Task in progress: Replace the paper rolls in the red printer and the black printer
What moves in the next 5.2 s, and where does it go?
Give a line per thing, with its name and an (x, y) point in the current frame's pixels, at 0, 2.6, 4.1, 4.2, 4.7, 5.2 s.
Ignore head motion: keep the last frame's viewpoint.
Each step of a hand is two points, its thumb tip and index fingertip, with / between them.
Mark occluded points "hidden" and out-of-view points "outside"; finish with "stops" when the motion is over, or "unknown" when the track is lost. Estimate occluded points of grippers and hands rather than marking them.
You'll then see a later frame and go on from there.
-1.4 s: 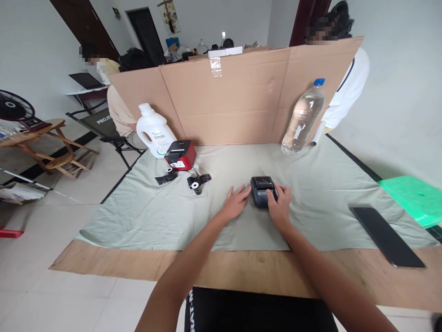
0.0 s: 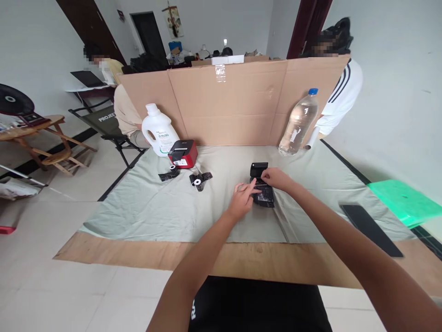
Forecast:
black paper roll with white end: (198, 183) (224, 177) (263, 185) (262, 185) (260, 187) (263, 192)
black paper roll with long glossy tail: (263, 193) (174, 183) stops
right hand: (262, 180)/(261, 180) (230, 182)/(226, 179) (269, 184)/(262, 177) (268, 184)/(261, 176) (266, 182)/(260, 180) (265, 172)/(261, 169)

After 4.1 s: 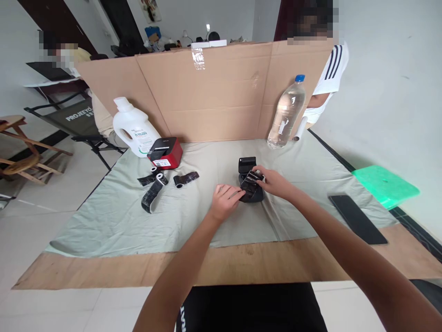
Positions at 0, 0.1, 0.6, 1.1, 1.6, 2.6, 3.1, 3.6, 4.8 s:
black portable printer: (250, 182) (250, 182) (249, 180) (250, 183) (250, 188) (288, 168) (291, 169) stops
red printer with black lid: (166, 153) (166, 153) (166, 153) (166, 153) (166, 153) (166, 153) (166, 152) (174, 147) (239, 179)
black paper roll with white end: (252, 182) (252, 181) (250, 183) (252, 188) (254, 193) (285, 180) (302, 173) stops
paper roll with matte gray tail: (157, 154) (157, 154) (157, 154) (157, 154) (157, 154) (157, 154) (158, 154) (168, 151) (238, 181)
left hand: (237, 194)/(245, 193) (242, 196)/(250, 195) (254, 196)/(259, 194) (251, 199)/(256, 197) (252, 200)/(256, 199) (255, 211)/(257, 195) (148, 149)/(151, 151) (160, 145)/(165, 148) (224, 186)/(223, 177)
right hand: (258, 181)/(251, 174) (258, 180)/(250, 172) (255, 178)/(249, 176) (253, 168)/(249, 164) (249, 180)/(248, 171) (282, 169)/(294, 156) unknown

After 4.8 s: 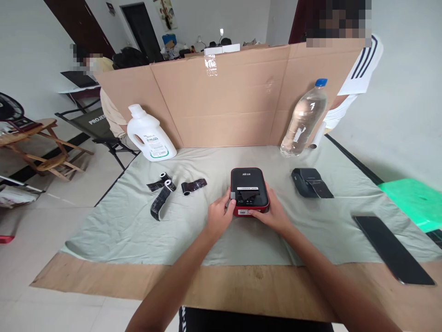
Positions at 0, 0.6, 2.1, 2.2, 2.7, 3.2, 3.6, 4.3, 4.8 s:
paper roll with matte gray tail: (248, 196) (250, 201) (249, 194) (248, 195) (248, 193) (248, 191) (247, 190) (202, 183) (166, 199)
left hand: (232, 199)/(231, 188) (227, 201)/(236, 193) (228, 209)/(236, 193) (227, 209)/(235, 193) (227, 209)/(236, 193) (227, 208)/(236, 195) (227, 208)/(236, 195) (227, 204)/(232, 194) (233, 204)/(232, 187)
right hand: (247, 209)/(258, 180) (249, 209)/(263, 178) (247, 184)/(240, 187) (247, 186)/(240, 189) (244, 184)/(243, 183) (248, 186)/(244, 183) (246, 185)/(244, 181) (205, 186)/(208, 188) (175, 200)/(175, 194)

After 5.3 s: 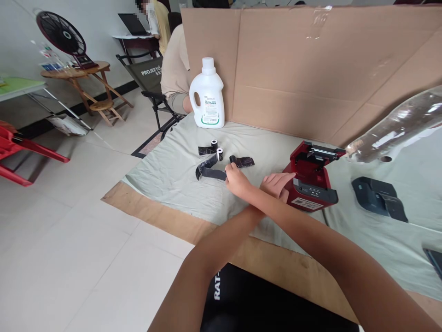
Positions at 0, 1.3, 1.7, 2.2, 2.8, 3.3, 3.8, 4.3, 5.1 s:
red printer with black lid: (311, 180) (315, 179) (315, 179) (312, 179) (312, 179) (310, 183) (313, 183) (310, 182) (302, 184)
black paper roll with long glossy tail: (211, 160) (295, 183) (327, 193) (310, 188) (313, 193) (315, 196) (322, 197) (319, 199) (307, 201)
left hand: (280, 190)/(296, 176) (286, 182)/(284, 163) (312, 182)/(323, 179) (301, 196)/(315, 198) (305, 200)/(315, 201) (306, 202)/(318, 204) (315, 207)/(334, 204) (311, 210)/(329, 209) (301, 176)/(292, 168)
right hand: (229, 178)/(224, 174) (308, 175)/(307, 165) (338, 186)/(322, 178) (313, 175)/(304, 169) (338, 158)/(330, 160) (345, 159)/(338, 163) (344, 168)/(339, 171) (329, 183)/(331, 172) (329, 185)/(329, 172)

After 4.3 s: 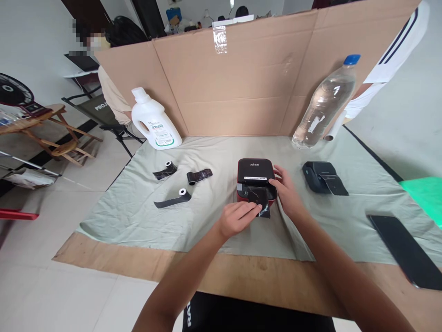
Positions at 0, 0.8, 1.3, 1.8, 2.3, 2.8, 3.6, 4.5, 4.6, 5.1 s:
red printer with black lid: (256, 181) (254, 184) (255, 181) (254, 183) (229, 170) (181, 147) (180, 155) stops
black paper roll with long glossy tail: (258, 198) (257, 200) (258, 198) (258, 198) (229, 183) (177, 152) (177, 160) stops
black paper roll with short tail: (166, 170) (166, 170) (166, 170) (166, 170) (166, 170) (166, 170) (166, 170) (156, 171) (160, 174) (163, 175)
left hand: (252, 212)/(264, 208) (243, 180)/(239, 172) (243, 181)/(239, 170) (241, 190)/(240, 178) (215, 178)/(216, 166) (167, 150)/(169, 141) (166, 156)/(165, 148) (161, 173)/(157, 161) (162, 175)/(158, 165) (165, 175)/(162, 163)
right hand: (269, 179)/(272, 166) (269, 181)/(270, 167) (268, 181)/(272, 166) (274, 190)/(270, 178) (239, 183)/(240, 163) (181, 156)/(188, 137) (184, 163)/(193, 146) (271, 189)/(275, 178) (271, 189)/(276, 178) (308, 189)/(313, 190)

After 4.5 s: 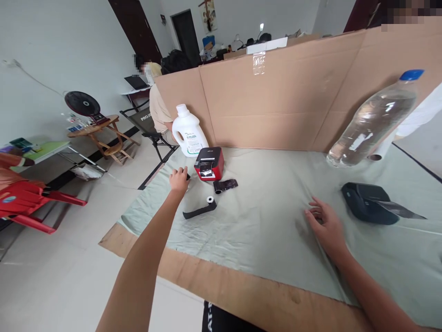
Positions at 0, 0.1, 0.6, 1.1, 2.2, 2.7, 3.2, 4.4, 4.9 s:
black portable printer: (368, 203) (368, 203) (366, 201) (357, 203) (297, 223) (298, 223) (297, 220) stops
black paper roll with white end: (396, 209) (396, 209) (395, 208) (381, 211) (307, 236) (308, 236) (305, 230) (210, 189) (203, 189)
black paper roll with short tail: (186, 177) (190, 180) (193, 181) (193, 181) (198, 196) stops
left hand: (190, 179)/(188, 168) (192, 181)/(189, 171) (195, 182)/(193, 170) (200, 173)/(196, 163) (275, 232)/(288, 215) (273, 225)/(285, 212) (280, 211)/(284, 191) (206, 190)/(204, 185) (201, 189)/(195, 189)
right hand: (306, 209)/(310, 197) (306, 209)/(311, 197) (353, 215)/(359, 218) (349, 211)/(363, 210) (287, 236)/(306, 228) (288, 237)/(305, 228) (290, 238)/(307, 229) (287, 234)/(310, 227) (287, 235)/(309, 227)

